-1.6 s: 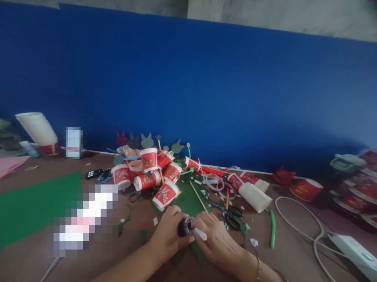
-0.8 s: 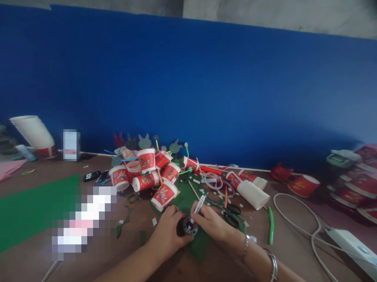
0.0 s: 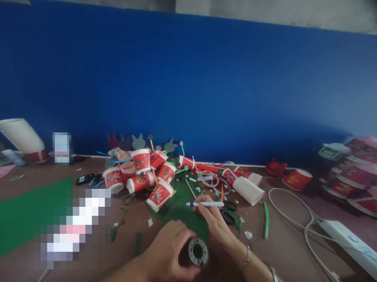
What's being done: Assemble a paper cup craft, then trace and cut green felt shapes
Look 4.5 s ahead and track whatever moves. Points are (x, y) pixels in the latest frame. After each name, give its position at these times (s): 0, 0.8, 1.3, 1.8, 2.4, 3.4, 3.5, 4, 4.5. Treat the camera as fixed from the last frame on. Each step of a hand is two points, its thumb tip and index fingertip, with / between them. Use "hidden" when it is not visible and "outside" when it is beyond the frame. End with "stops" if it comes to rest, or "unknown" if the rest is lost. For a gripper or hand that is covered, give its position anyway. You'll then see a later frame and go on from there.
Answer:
white marker with purple tip: (205, 204) (202, 208) (208, 208) (203, 218) (204, 225) (186, 216) (186, 218) (188, 253) (203, 227)
black round cylinder: (195, 252) (189, 236) (189, 236) (189, 236) (188, 235) (185, 237) (183, 237) (182, 235) (187, 235)
left hand: (195, 270)/(196, 240) (189, 248)/(187, 231) (191, 248)/(186, 230) (191, 248)/(186, 229) (190, 249)/(185, 232) (192, 250)/(184, 232) (192, 248)/(185, 231) (182, 241)/(186, 230) (192, 250)/(185, 233)
right hand: (199, 203)/(196, 205) (196, 207)/(194, 210) (202, 204)/(200, 211) (196, 217)/(199, 228) (194, 224)/(196, 234) (187, 225)/(192, 231) (187, 229)/(190, 233) (191, 248)/(187, 244) (194, 229)/(193, 234)

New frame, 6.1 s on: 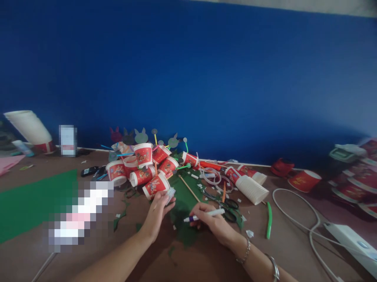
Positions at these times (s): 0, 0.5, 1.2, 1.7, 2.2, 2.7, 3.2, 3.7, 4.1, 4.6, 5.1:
white marker with purple tip: (204, 215) (206, 222) (205, 223) (204, 224) (202, 222) (201, 221) (202, 221) (203, 221) (205, 221) (206, 220) (210, 217)
right hand: (193, 211)/(194, 217) (190, 225)/(199, 226) (190, 228)/(199, 229) (189, 228)/(197, 229) (188, 224)/(196, 229) (186, 223)/(194, 227) (186, 224)/(193, 228) (189, 222)/(196, 228) (191, 223)/(199, 227) (195, 226)/(200, 228) (196, 221)/(203, 224)

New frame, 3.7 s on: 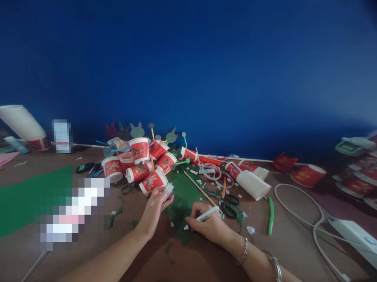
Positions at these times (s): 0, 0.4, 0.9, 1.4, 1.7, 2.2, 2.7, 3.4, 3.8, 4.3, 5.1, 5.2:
white marker with purple tip: (202, 217) (204, 217) (205, 216) (209, 213) (208, 214) (207, 213) (205, 213) (205, 210) (206, 211) (208, 210) (202, 218) (202, 218)
right hand: (187, 218)/(194, 224) (190, 220)/(197, 224) (193, 222)/(199, 225) (194, 217)/(201, 220) (195, 219)/(202, 220) (195, 219)/(202, 222) (191, 216)/(198, 219) (191, 210)/(198, 215) (193, 210)/(199, 216) (198, 214)/(202, 216) (188, 220)/(194, 222) (187, 219)/(194, 222)

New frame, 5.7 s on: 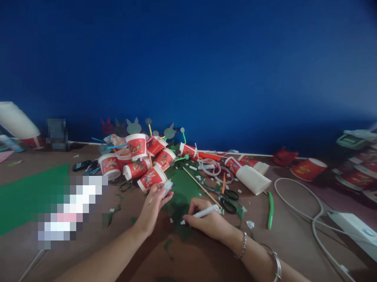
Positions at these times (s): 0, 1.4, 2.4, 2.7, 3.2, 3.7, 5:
white marker with purple tip: (200, 214) (207, 209) (206, 207) stops
translucent white marker cap: (168, 186) (167, 186) (167, 187) (167, 187) (167, 187) (173, 190) (182, 177)
left hand: (163, 188)/(168, 188) (164, 188)/(168, 188) (164, 188)/(168, 187) (164, 187)/(168, 188) (165, 187)/(168, 187) (175, 192)/(173, 191) (185, 177)/(181, 178)
right hand: (185, 217)/(192, 219) (192, 210)/(201, 214) (192, 211)/(200, 215) (190, 208)/(199, 213) (192, 206)/(199, 211) (194, 208)/(201, 213) (191, 204)/(198, 210)

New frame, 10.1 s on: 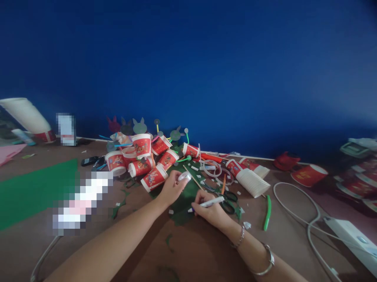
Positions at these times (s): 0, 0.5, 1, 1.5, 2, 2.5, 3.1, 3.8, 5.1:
white marker with purple tip: (206, 204) (205, 207) (205, 205) (204, 207) (204, 206) (205, 204) (200, 212) stops
right hand: (191, 204)/(197, 208) (192, 208)/(197, 212) (191, 206)/(197, 211) (191, 207)/(197, 211) (192, 207)/(197, 212) (191, 203)/(198, 209) (187, 215)/(192, 218) stops

